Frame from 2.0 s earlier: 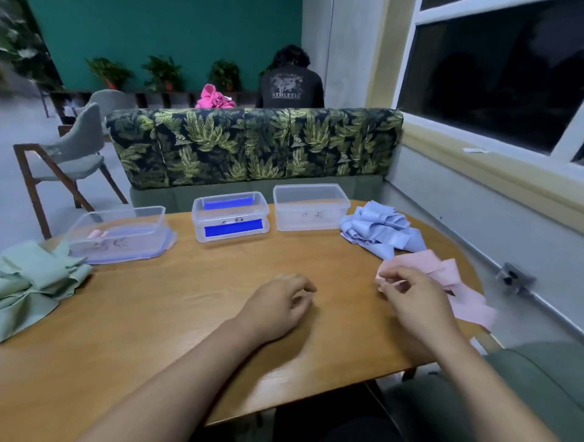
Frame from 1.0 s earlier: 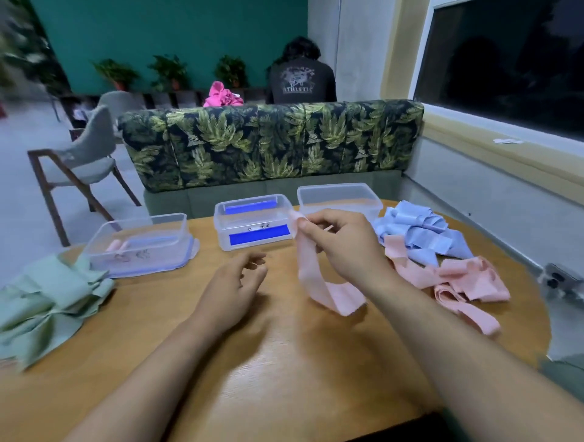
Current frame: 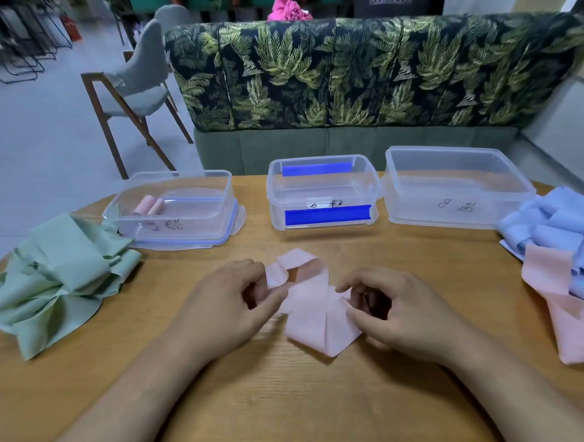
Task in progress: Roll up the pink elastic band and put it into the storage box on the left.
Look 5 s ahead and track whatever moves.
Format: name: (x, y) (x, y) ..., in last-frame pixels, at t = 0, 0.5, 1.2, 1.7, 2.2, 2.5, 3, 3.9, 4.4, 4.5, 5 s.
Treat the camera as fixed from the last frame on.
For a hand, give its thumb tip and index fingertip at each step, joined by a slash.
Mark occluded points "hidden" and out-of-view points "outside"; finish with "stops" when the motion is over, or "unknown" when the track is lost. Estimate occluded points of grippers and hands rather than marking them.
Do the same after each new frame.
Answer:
pink elastic band: (314, 305) (319, 304) (315, 294) (316, 275) (323, 269) (313, 293) (334, 341) (338, 337) (344, 355) (347, 366) (354, 405)
left hand: (284, 290)/(251, 302) (296, 270)/(310, 242) (267, 246)/(274, 254) (235, 231)/(253, 246) (247, 258)/(250, 256) (264, 259)/(269, 283) (297, 327)/(307, 312) (305, 305)/(309, 264) (320, 422)/(325, 400) outside/(343, 439) outside
right hand: (352, 314)/(343, 299) (351, 311)/(341, 299) (374, 272)/(360, 251) (396, 250)/(393, 260) (395, 255)/(399, 239) (377, 265)/(377, 271) (357, 278)/(344, 247) (357, 286)/(350, 263) (391, 429)/(372, 419) outside outside

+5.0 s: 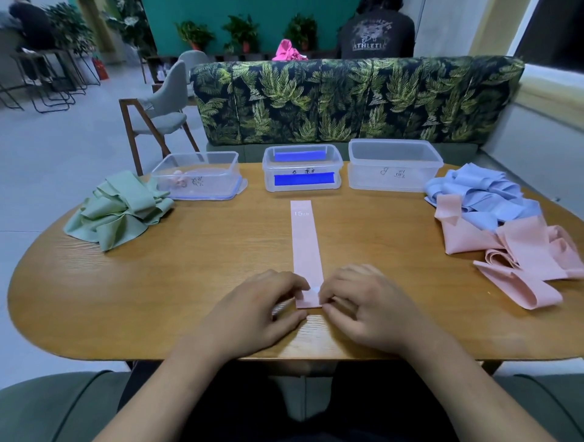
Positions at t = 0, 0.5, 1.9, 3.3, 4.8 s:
pink elastic band: (306, 253) (305, 252) (306, 250) (306, 242) (305, 238)
left hand: (305, 311)/(306, 288) (302, 304)/(304, 303) (303, 304)/(307, 296) (294, 293)/(308, 279) (293, 234)/(286, 238)
right hand: (327, 305)/(325, 305) (329, 302)/(325, 305) (325, 299)/(313, 296) (341, 288)/(313, 274) (325, 267)/(314, 268)

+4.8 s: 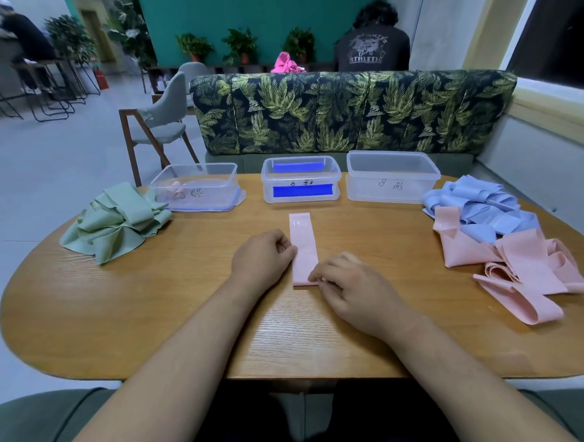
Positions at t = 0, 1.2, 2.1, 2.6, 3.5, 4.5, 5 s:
pink elastic band: (304, 251) (305, 245) (304, 246) (303, 245) (305, 242) (304, 235) (303, 236)
left hand: (292, 247)/(285, 251) (290, 269)/(303, 268) (297, 245)/(291, 250) (294, 247)/(288, 243) (300, 267)/(303, 261) (294, 257)/(303, 249) (299, 249)/(303, 244)
right hand: (324, 281)/(313, 282) (327, 276)/(317, 272) (319, 271)/(313, 267) (319, 267)/(311, 263) (336, 262)/(323, 260) (333, 252)/(322, 236) (339, 252)/(326, 245)

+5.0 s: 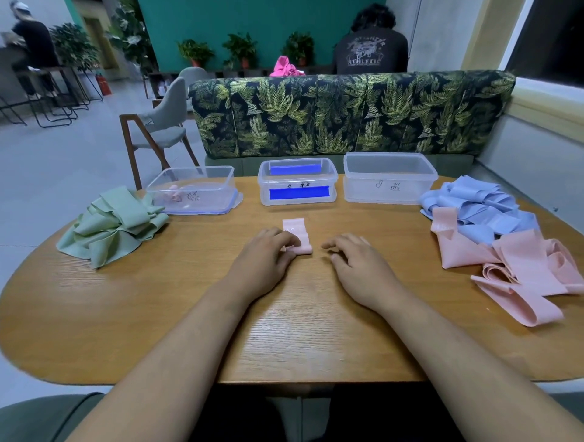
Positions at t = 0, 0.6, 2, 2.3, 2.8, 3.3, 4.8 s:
pink elastic band: (298, 238) (301, 246) (300, 234) (300, 231) (299, 228) (300, 225) (307, 212)
left hand: (295, 251)/(299, 247) (295, 255)/(298, 251) (290, 249)/(294, 241) (290, 245)/(296, 235) (289, 239)/(294, 224) (288, 234)/(292, 225) (310, 233)/(304, 200)
right hand: (335, 254)/(322, 247) (324, 261)/(310, 255) (308, 246)/(312, 244) (315, 242)/(314, 237) (314, 239)/(310, 235) (311, 230)/(309, 226) (312, 211)/(298, 211)

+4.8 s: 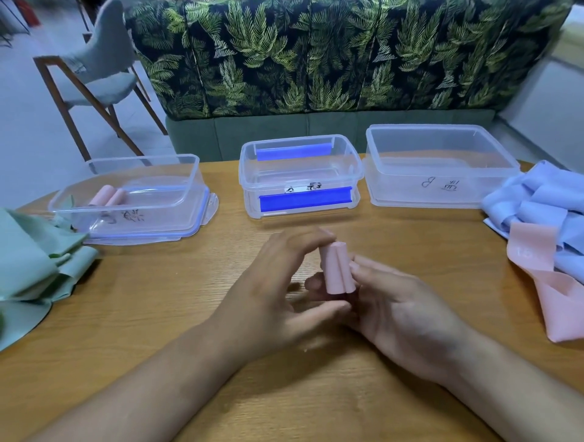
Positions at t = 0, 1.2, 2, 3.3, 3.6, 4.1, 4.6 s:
pink elastic band: (337, 268) (304, 263) (104, 171) (122, 193) stops
pink elastic band: (557, 293) (557, 293) (557, 293) (557, 293) (557, 293) (557, 293) (543, 276)
left hand: (341, 300)/(327, 238) (310, 278)/(295, 239) (40, 229)/(37, 204) (62, 234)/(44, 192) (71, 237)/(70, 208) (204, 286)/(216, 267) (375, 382)/(374, 364)
right hand: (346, 267)/(318, 264) (304, 268)/(299, 252) (96, 174)/(102, 171) (128, 190)/(131, 193) (118, 180)/(134, 183) (290, 244)/(295, 261) outside/(582, 304)

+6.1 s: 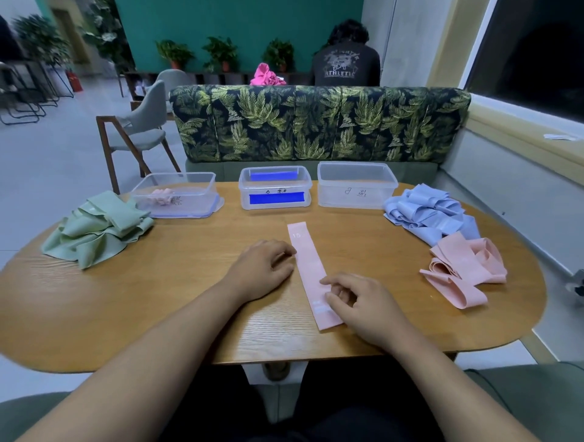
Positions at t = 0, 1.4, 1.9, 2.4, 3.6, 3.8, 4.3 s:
pink elastic band: (312, 274) (316, 281) (314, 289) (315, 288) (314, 287) stops
left hand: (291, 265)/(295, 254) (299, 313)/(304, 305) (312, 342)/(307, 316) (309, 332)/(307, 318) (307, 335)/(307, 325) (305, 332)/(306, 324) (300, 329)/(314, 317)
right hand: (331, 296)/(321, 288) (329, 327)/(323, 324) (330, 343)/(321, 325) (330, 331)/(326, 325) (329, 331)/(315, 326) (331, 330)/(314, 325) (329, 322)/(315, 313)

